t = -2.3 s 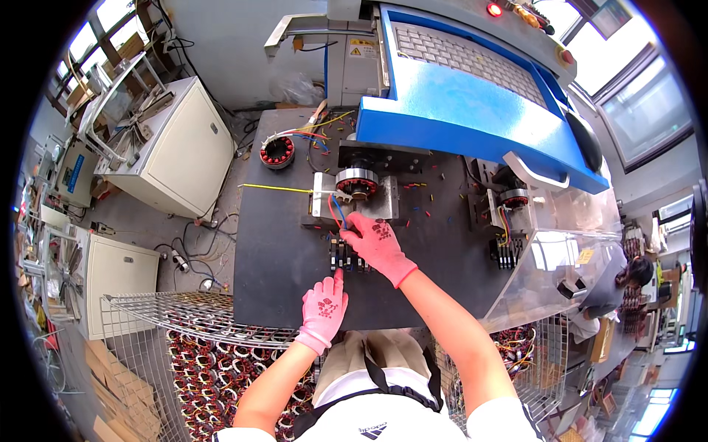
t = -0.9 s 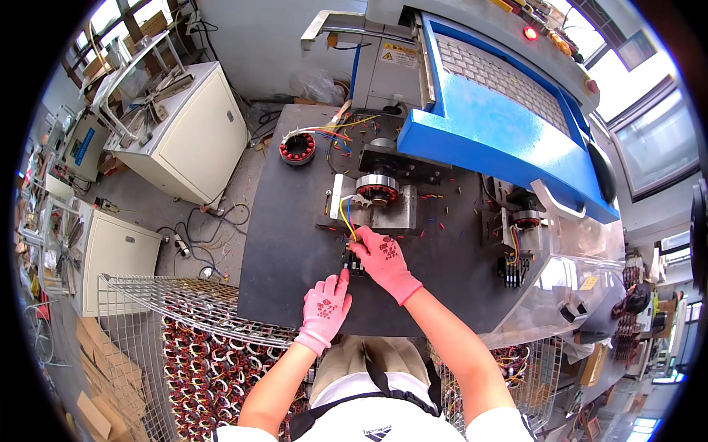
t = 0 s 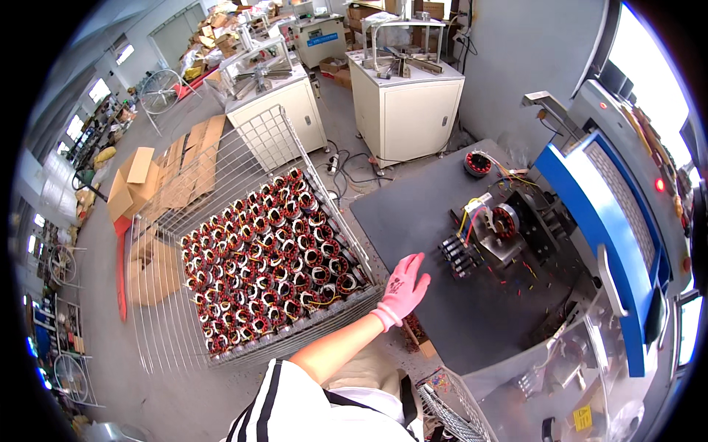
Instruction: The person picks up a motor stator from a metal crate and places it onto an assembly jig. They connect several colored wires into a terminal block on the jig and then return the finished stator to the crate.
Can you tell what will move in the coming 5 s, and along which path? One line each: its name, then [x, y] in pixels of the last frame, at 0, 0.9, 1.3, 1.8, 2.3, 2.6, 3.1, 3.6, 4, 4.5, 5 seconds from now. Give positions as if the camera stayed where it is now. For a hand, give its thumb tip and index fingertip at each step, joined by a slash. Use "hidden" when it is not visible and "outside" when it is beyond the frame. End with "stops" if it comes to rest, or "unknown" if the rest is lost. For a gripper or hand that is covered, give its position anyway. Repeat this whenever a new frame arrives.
red motor stator with colored wires: [574, 350] [574, 350] [574, 350] [574, 350] [562, 359] [445, 434] [231, 400] [164, 373] [184, 326] [199, 295] [200, 297]
clear plastic safety cover: [559, 392] [468, 253] [482, 257] [463, 238] stops
left hand: [427, 277]/[421, 254] [434, 390]/[439, 375] [456, 420]/[469, 405] [502, 409]/[519, 386] [506, 408]/[519, 383] [440, 406]/[465, 417] [233, 382]/[259, 388] [177, 374]/[188, 366] [159, 356]/[142, 344] [154, 346]/[144, 338] [158, 353]/[146, 342]
right hand: outside [476, 360]/[474, 368] [464, 363]/[464, 356] [531, 369]/[545, 356] [562, 357]/[573, 345] [472, 411]/[482, 393] [248, 366]/[250, 353] [179, 387]/[188, 383] [199, 339]/[206, 337] [207, 307]/[212, 300] [210, 309]/[214, 301]

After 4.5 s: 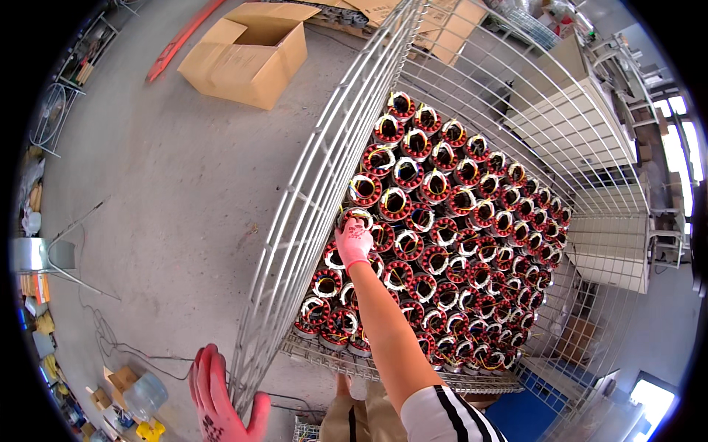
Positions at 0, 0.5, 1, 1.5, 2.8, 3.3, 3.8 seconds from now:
red motor stator with colored wires: [355, 222] [349, 219] [353, 222] [358, 241] [389, 260] hidden hidden
left hand: [262, 397]/[218, 355] [264, 408]/[219, 363] [272, 414]/[223, 367] [272, 413]/[226, 365] [211, 332]/[180, 299] outside outside
right hand: [335, 230]/[350, 225] [330, 230]/[347, 222] [339, 235]/[347, 227] [344, 241]/[352, 231] [448, 404]/[456, 398] outside outside

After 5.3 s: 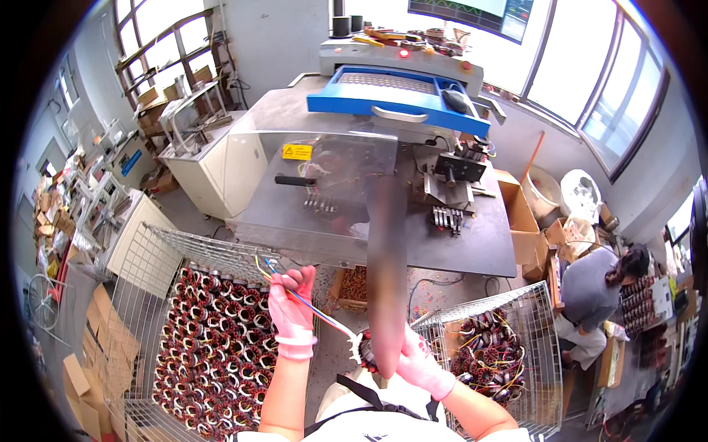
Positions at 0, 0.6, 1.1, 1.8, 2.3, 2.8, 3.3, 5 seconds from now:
red motor stator with colored wires: [368, 350] [467, 267] [460, 214] [447, 178] stops
left hand: [273, 275]/[287, 288] [409, 252]/[409, 242] [426, 227]/[424, 225] [440, 218]/[436, 213] [436, 258]/[436, 238] [401, 196]/[406, 203] [422, 214]/[417, 208] [431, 257]/[428, 233]
right hand: [377, 346]/[382, 325] [469, 262]/[469, 255] [453, 219]/[457, 207] [434, 203]/[432, 211] [444, 210]/[445, 210] [439, 208]/[441, 209] [427, 196]/[427, 204] [439, 212]/[441, 211]

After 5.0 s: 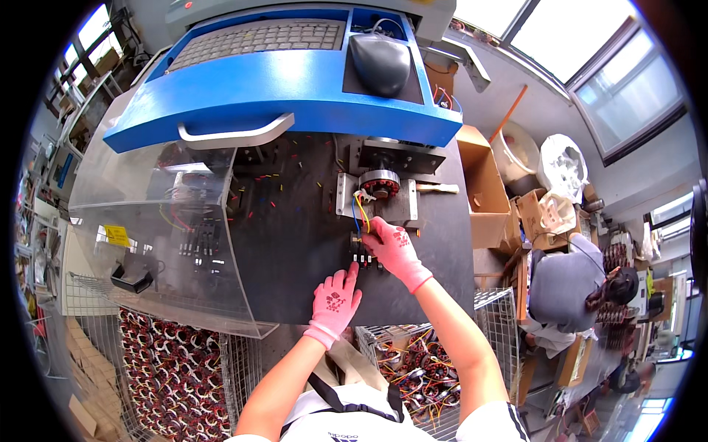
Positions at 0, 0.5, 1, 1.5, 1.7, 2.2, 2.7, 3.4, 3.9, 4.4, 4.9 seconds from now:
red motor stator with colored wires: [194, 182] [194, 182] [194, 182] [194, 182] [194, 182] [194, 182] [194, 182] [194, 182] [194, 182] [195, 192] [173, 358]
clear plastic safety cover: [155, 238] [155, 238] [155, 238] [155, 238] [153, 230] [198, 228] [367, 227] [405, 244] stops
left hand: [358, 296]/[352, 265] [356, 295]/[353, 265] [361, 325]/[354, 298] [304, 365]/[303, 346] [271, 372]/[272, 353] [243, 366]/[244, 348] [255, 356]/[249, 339] [208, 281]/[195, 258] [215, 275]/[208, 252] [209, 271]/[200, 248] [165, 358]/[190, 324]
right hand: [366, 238]/[370, 235] [357, 241]/[362, 235] [394, 192]/[394, 167] [336, 265]/[343, 238] [248, 335]/[249, 314] [294, 322]/[295, 319] [485, 308]/[469, 313] [472, 330]/[451, 290] [176, 224]/[181, 216] [193, 198]/[198, 179] [176, 294]/[176, 291]

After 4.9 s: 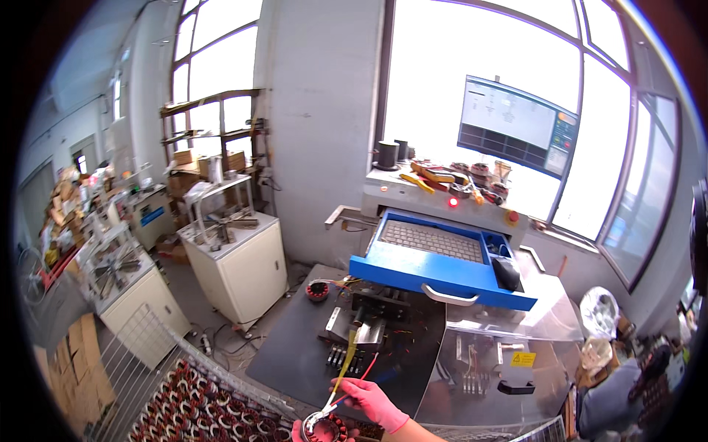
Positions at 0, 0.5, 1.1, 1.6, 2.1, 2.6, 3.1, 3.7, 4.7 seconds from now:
red motor stator with colored wires: [322, 429] outside hidden hidden outside outside outside hidden hidden
left hand: [308, 428]/[333, 411] outside unknown
right hand: [343, 384]/[332, 385] outside unknown

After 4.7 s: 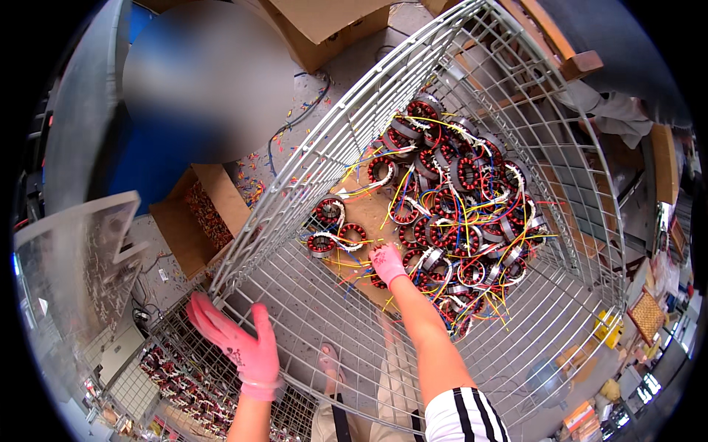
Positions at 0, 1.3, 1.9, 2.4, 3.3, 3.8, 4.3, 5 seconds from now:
red motor stator with colored wires: [382, 259] outside hidden hidden hidden hidden hidden hidden
left hand: [256, 307]/[200, 295] outside [124, 435]/[126, 428] [69, 387]/[70, 386] [63, 351]/[59, 344] [90, 350]/[75, 332] [70, 348]/[60, 337] [86, 356]/[72, 339]
right hand: [373, 258]/[375, 257] outside unknown

